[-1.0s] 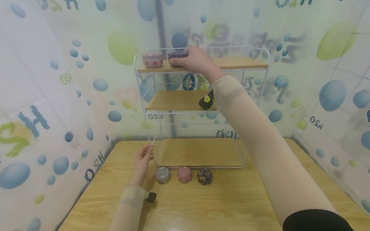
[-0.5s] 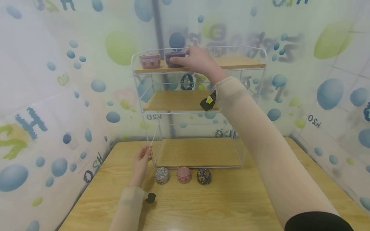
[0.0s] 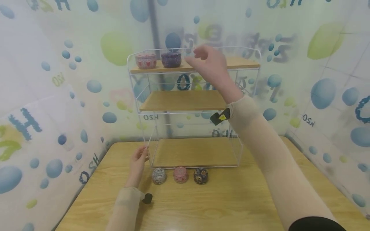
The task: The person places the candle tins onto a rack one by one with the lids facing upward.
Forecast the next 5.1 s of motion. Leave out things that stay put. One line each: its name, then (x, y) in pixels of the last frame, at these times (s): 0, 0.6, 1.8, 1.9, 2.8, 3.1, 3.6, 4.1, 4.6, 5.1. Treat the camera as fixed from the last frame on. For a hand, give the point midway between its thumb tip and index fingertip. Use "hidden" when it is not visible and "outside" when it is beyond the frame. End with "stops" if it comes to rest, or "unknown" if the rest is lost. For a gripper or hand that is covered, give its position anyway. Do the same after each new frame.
right hand: (187, 55) (199, 104) (204, 153) (204, 154) (200, 169) (199, 172) stops

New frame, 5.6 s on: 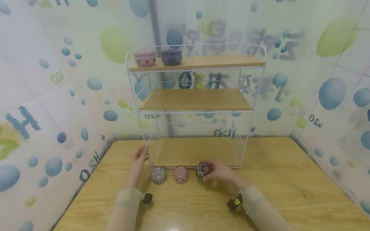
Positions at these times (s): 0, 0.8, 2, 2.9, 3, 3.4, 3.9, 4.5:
dark multicolored floral candle tin: (204, 171) (205, 167) (205, 165) stops
right hand: (199, 171) (200, 166) (200, 165) stops

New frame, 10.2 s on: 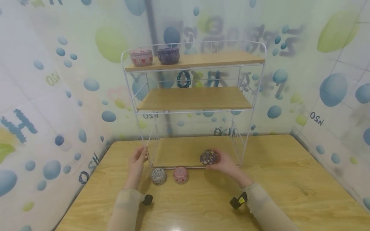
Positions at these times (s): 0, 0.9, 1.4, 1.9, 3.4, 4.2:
right hand: (205, 159) (203, 160) (204, 160) (204, 159) (201, 155) (202, 151)

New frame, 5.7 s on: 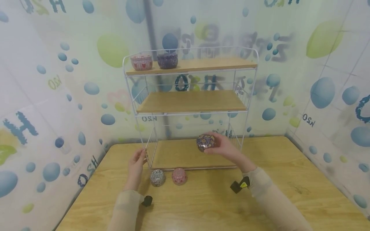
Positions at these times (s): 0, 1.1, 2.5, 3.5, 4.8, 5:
dark multicolored floral candle tin: (205, 143) (203, 139) (201, 128) (201, 116) (198, 97) (198, 95)
right hand: (200, 144) (197, 140) (197, 129) (197, 117) (194, 97) (193, 95)

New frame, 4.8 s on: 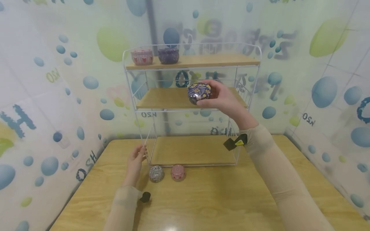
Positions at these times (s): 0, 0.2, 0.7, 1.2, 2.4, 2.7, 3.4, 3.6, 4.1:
dark multicolored floral candle tin: (199, 94) (199, 92) (194, 88) (192, 82) (192, 66) (191, 60) (192, 55) stops
right hand: (195, 94) (194, 92) (189, 87) (187, 81) (186, 65) (185, 59) (187, 55) stops

